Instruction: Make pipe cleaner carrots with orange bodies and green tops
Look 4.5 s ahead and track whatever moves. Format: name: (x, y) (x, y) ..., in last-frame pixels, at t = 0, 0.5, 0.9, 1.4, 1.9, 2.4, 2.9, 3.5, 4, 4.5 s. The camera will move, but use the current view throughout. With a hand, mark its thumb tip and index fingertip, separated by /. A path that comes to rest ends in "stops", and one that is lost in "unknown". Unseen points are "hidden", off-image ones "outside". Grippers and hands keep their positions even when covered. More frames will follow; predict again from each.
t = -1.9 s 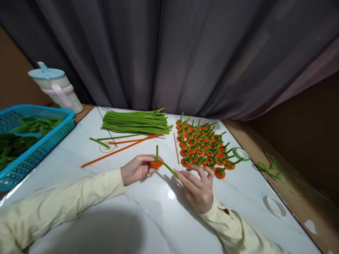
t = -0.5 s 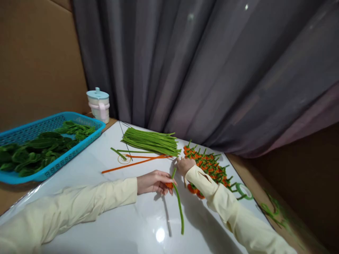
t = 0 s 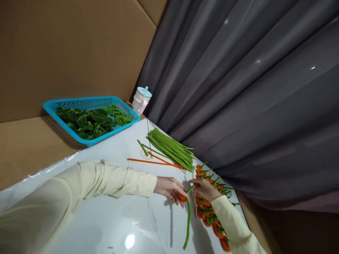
orange pipe cleaner carrot with green stem: (183, 197) (184, 195) (184, 197) (184, 207) (186, 208) (184, 205) (183, 206) (185, 206) stops
thin wooden stick: (194, 200) (233, 223) outside outside (208, 227) hidden hidden hidden hidden outside
left hand: (190, 197)/(189, 201) (188, 198)/(188, 195) (186, 205)/(186, 197) (181, 212)/(186, 209) (192, 216)/(188, 210) (190, 213)/(187, 207) (192, 204)/(186, 205) (189, 208)/(187, 207) (181, 223)/(189, 203) (179, 232)/(194, 199)
right hand: (195, 187)/(188, 183) (243, 226)/(230, 207) (198, 231)/(192, 209) (193, 222)/(183, 205) (210, 231)/(206, 212) (193, 218)/(185, 216) (194, 226)/(183, 217) (190, 219)/(184, 212) (190, 215)/(182, 207) (193, 212)/(184, 208)

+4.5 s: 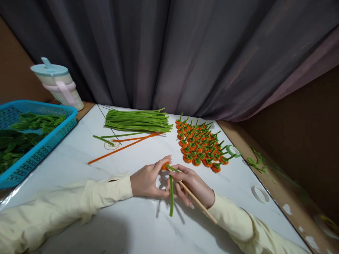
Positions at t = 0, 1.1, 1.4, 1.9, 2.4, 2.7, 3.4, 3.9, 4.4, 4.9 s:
orange pipe cleaner carrot with green stem: (167, 167) (167, 166) (167, 166) (163, 159) (164, 159) (167, 162) (170, 171) (172, 172) (170, 174) (173, 175)
thin wooden stick: (194, 198) (192, 195) (198, 198) (171, 163) (173, 163) stops
left hand: (169, 192)/(173, 156) (166, 170)/(173, 172) (168, 163)/(170, 167) (165, 153)/(166, 156) (165, 153)/(169, 153) (167, 158)/(171, 156) (171, 168)/(175, 169) (167, 173)/(174, 170) (172, 170)/(174, 173) (174, 168)/(165, 183)
right hand: (170, 172)/(167, 170) (172, 174)/(164, 175) (174, 171)/(165, 172) (176, 169)/(172, 164) (178, 170)/(171, 160) (176, 172)/(172, 170) (176, 176)/(170, 176) (174, 173)/(171, 176) (179, 177)/(175, 180) (182, 176)/(181, 182)

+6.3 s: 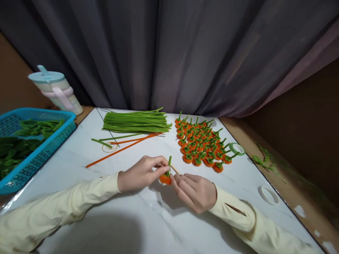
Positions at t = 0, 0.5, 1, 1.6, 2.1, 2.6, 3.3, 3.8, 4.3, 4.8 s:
orange pipe cleaner carrot with green stem: (166, 177) (169, 167) (168, 168) (169, 170) (169, 169) (169, 171) (169, 172) (169, 173) (169, 176) (168, 178)
left hand: (168, 168)/(168, 172) (169, 168)/(172, 163) (168, 169)/(171, 163) (171, 172)/(172, 168) (169, 166)/(170, 164) (171, 169)/(170, 169) (170, 170)/(170, 171) (170, 171)/(170, 170) (172, 174)/(169, 173) (170, 173)/(172, 172)
right hand: (177, 189)/(169, 182) (182, 164)/(177, 162) (174, 168)/(172, 173) (174, 170)/(174, 176) (180, 170)/(172, 164) (177, 175)/(172, 171) (178, 180)/(172, 176) (178, 173)/(172, 169) (176, 176)/(171, 174) (178, 180)/(171, 175)

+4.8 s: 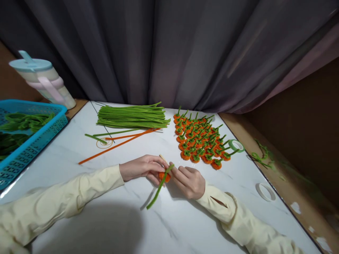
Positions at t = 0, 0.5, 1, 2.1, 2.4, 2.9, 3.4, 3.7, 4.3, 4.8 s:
orange pipe cleaner carrot with green stem: (165, 176) (165, 170) (163, 161) (165, 165) (164, 166) (164, 165) (166, 167) (166, 167) (164, 166) (165, 169)
thin wooden stick: (164, 160) (172, 160) (180, 159) (174, 173) (173, 172) hidden hidden hidden (197, 202) (200, 196)
left hand: (167, 170)/(170, 169) (166, 168)/(168, 165) (164, 161)/(159, 156) (168, 171)/(164, 164) (166, 172)/(163, 167) (164, 171)/(164, 167) (162, 172)/(166, 171) (162, 172)/(167, 170) (166, 186)/(167, 167) (166, 185)/(170, 172)
right hand: (175, 177)/(168, 172) (173, 171)/(171, 164) (188, 171)/(175, 156) (177, 174)/(170, 174) (181, 181)/(167, 171) (182, 181)/(170, 168) (173, 181)/(165, 169) (175, 178)/(169, 181) (168, 171)/(167, 176) (169, 175)/(167, 181)

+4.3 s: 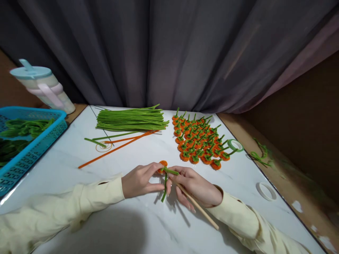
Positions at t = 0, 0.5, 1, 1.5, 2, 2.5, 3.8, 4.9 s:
orange pipe cleaner carrot with green stem: (163, 168) (164, 171) (163, 171) (164, 171) (158, 163) (162, 166) (163, 167) (163, 175)
thin wooden stick: (195, 203) (198, 197) (201, 202) (204, 204) (172, 163) (197, 170) stops
left hand: (165, 188)/(166, 169) (165, 187)/(169, 174) (160, 182)/(166, 174) (164, 175)/(165, 175) (162, 158)/(158, 161) (162, 168)/(162, 168) (162, 170)/(163, 167) (172, 167)/(168, 171)
right hand: (167, 173)/(166, 178) (168, 177)/(166, 183) (167, 178)/(167, 179) (169, 180)/(167, 184) (175, 166)/(172, 168) (163, 174)/(162, 177) (165, 173)/(167, 182) (176, 187)/(167, 180)

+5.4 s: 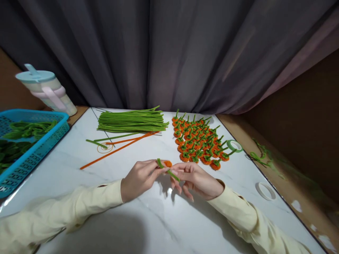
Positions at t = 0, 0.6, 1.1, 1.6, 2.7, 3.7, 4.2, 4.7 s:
left hand: (165, 168)/(168, 169) (167, 163)/(162, 170) (162, 163)/(165, 168) (163, 168)/(158, 174) (156, 170)/(158, 174) (160, 170)/(160, 175) (163, 169)/(163, 175) (166, 168)/(170, 164)
right hand: (172, 172)/(171, 180) (166, 174)/(169, 183) (168, 170)/(165, 173) (167, 170)/(165, 178) (164, 175)/(163, 185) (164, 173)/(167, 183) (165, 173)/(167, 180) (168, 168)/(168, 175)

